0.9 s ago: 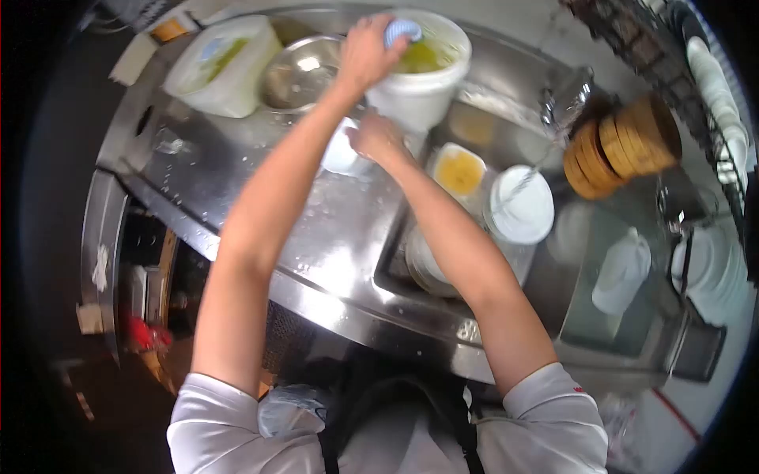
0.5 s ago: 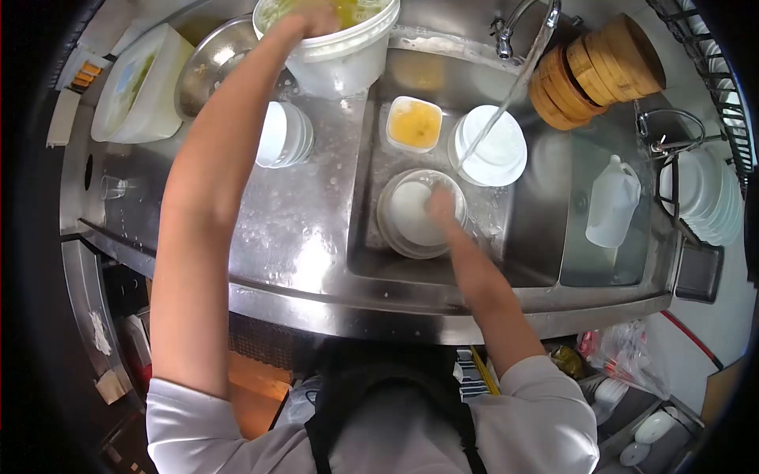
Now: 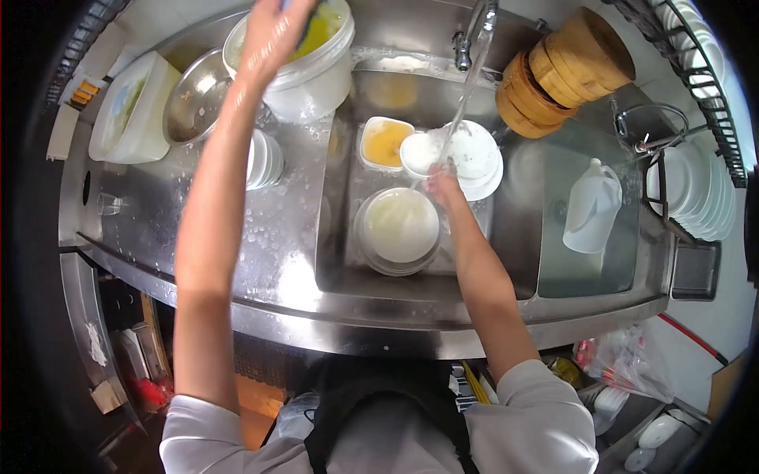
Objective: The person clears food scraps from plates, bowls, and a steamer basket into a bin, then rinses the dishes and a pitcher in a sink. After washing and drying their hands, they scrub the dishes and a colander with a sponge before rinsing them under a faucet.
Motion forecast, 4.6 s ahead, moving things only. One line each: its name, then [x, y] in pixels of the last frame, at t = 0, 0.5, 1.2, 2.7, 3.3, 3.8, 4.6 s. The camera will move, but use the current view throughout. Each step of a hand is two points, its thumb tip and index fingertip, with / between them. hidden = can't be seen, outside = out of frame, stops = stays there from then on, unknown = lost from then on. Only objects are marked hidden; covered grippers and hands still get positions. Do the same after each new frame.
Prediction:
blue sponge: [299, 17] [367, 90] [424, 163] hidden [403, 150] [400, 156] [347, 61]
small white bowl: [421, 153] [446, 165] [437, 182] [438, 163] [433, 157] [432, 158] [394, 171]
left hand: outside [432, 170]/[433, 161] [434, 166]/[432, 151] [431, 189]/[430, 176] [418, 156]/[408, 143] [412, 164]/[404, 150] [369, 73]/[338, 55]
right hand: [429, 172]/[438, 161] [448, 166]/[444, 165] [450, 176]/[442, 176] [450, 159]/[446, 158] [436, 168]/[436, 159] [434, 173]/[434, 164] [405, 184]/[397, 189]

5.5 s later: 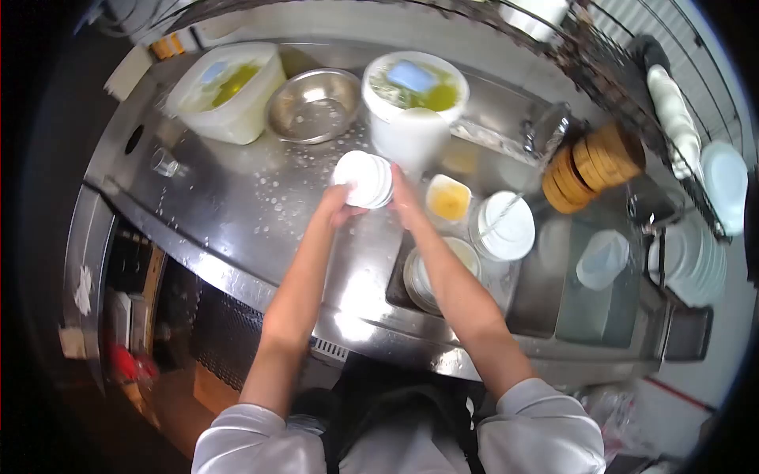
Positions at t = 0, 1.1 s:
stack of small white bowls: [363, 180] [572, 318]
left hand: [354, 181]/[356, 176] [599, 311]/[587, 316]
right hand: [392, 164]/[388, 173] [583, 304]/[574, 305]

